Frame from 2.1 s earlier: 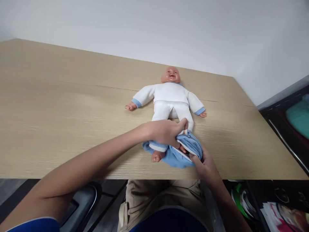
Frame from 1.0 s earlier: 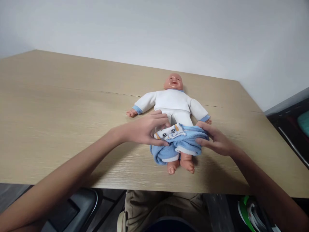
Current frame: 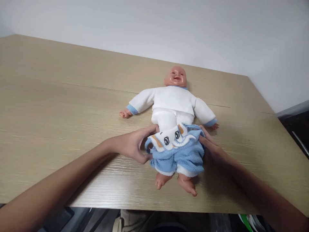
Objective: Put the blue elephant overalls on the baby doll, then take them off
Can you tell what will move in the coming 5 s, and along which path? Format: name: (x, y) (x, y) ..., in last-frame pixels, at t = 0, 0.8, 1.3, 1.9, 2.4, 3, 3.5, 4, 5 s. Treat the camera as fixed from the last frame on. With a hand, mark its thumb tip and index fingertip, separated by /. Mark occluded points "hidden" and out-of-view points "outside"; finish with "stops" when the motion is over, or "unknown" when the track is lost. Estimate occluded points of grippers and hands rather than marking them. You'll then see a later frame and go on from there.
blue elephant overalls: (176, 151) (171, 142) (173, 130) (172, 126) (173, 127) (172, 130) (171, 131) (173, 128) (171, 130)
left hand: (152, 160)/(159, 142) (152, 131)/(150, 130) (159, 114)/(158, 114) (169, 110)/(164, 98) (171, 104)/(165, 99) (158, 107)/(155, 111) (152, 123)/(154, 119) (151, 123)/(151, 121) (157, 108)/(155, 107)
right hand: (196, 134)/(189, 132) (196, 132)/(194, 133) (190, 116)/(194, 116) (185, 113)/(188, 113) (190, 107)/(188, 107) (190, 109)/(185, 110) (194, 117)/(189, 116) (193, 120)/(194, 121) (195, 108)/(196, 114)

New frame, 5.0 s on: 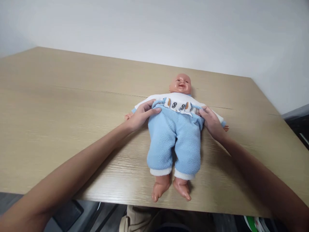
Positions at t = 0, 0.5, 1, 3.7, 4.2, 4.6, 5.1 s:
left hand: (163, 110)/(160, 109) (168, 107)/(162, 109) (163, 108)/(163, 110) unknown
right hand: (198, 110)/(200, 116) (196, 111)/(198, 117) (195, 113)/(190, 113) (198, 116)/(191, 115) (200, 115)/(195, 115) (199, 117)/(198, 120) (202, 117)/(199, 117)

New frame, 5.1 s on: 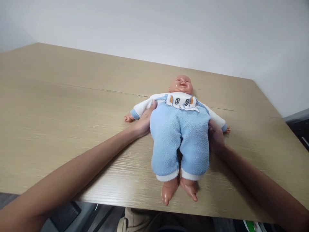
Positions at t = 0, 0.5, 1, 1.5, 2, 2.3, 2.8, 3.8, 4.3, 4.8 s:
blue elephant overalls: (181, 131) (177, 133) (178, 134) (174, 133) (172, 134) (171, 133) (171, 136) (175, 132) (177, 131) (178, 131)
left hand: (160, 99)/(168, 104) (155, 101)/(153, 108) (155, 104)/(154, 105) (154, 104)/(154, 103) (154, 105)/(155, 106) (156, 111)/(157, 110) (146, 106)/(148, 103) unknown
right hand: (204, 118)/(201, 118) (205, 121)/(203, 120) (204, 112)/(204, 114) (184, 81)/(187, 80) unknown

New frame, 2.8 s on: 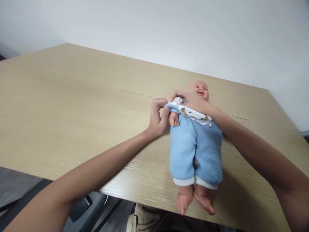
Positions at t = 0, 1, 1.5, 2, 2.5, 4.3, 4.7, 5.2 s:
blue elephant overalls: (196, 140) (197, 136) (199, 136) (197, 136) (195, 136) stops
baby doll: (196, 130) (195, 127) (196, 127) (195, 127) (194, 127) (195, 126) (194, 127) (187, 125)
right hand: (176, 107)/(173, 104) (188, 104)/(190, 101) (191, 103)/(192, 100) unknown

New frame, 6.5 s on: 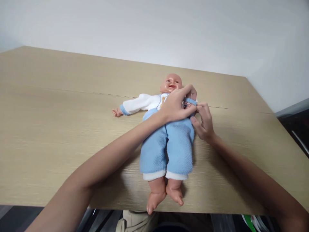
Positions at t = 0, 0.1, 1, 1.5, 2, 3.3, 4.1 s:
left hand: (191, 107)/(192, 102) (190, 102)/(189, 101) (190, 102)/(186, 103) (185, 100)/(186, 96) (183, 101)/(185, 99) (150, 112)/(147, 116) (173, 109)/(172, 105)

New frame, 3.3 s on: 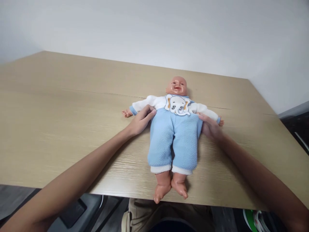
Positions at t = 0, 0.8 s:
left hand: (156, 111)/(153, 115) (177, 107)/(176, 105)
right hand: (196, 113)/(197, 120) (207, 122)/(210, 112)

